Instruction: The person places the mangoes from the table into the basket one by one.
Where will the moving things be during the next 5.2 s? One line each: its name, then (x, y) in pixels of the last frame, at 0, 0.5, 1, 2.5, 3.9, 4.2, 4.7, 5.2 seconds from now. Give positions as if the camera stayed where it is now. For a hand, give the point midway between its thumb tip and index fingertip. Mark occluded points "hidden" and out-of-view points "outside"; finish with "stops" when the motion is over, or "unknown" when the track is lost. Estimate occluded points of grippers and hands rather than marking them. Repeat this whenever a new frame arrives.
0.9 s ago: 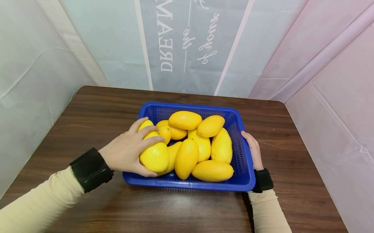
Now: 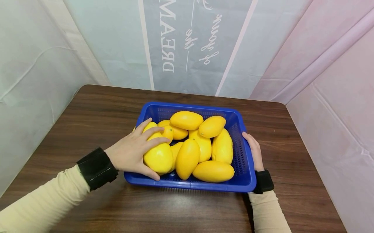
small orange-yellow mango: (134, 129) (134, 129) (134, 129) (132, 135) hidden (131, 134) (123, 126) (125, 113)
left hand: (166, 160) (164, 160) (145, 140) (141, 134) (148, 140) (142, 140) (131, 130) (133, 116)

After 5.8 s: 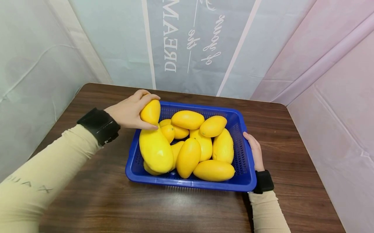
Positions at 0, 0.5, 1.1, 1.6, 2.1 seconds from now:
small orange-yellow mango: (150, 111) (161, 116) stops
left hand: (159, 113) (170, 118) stops

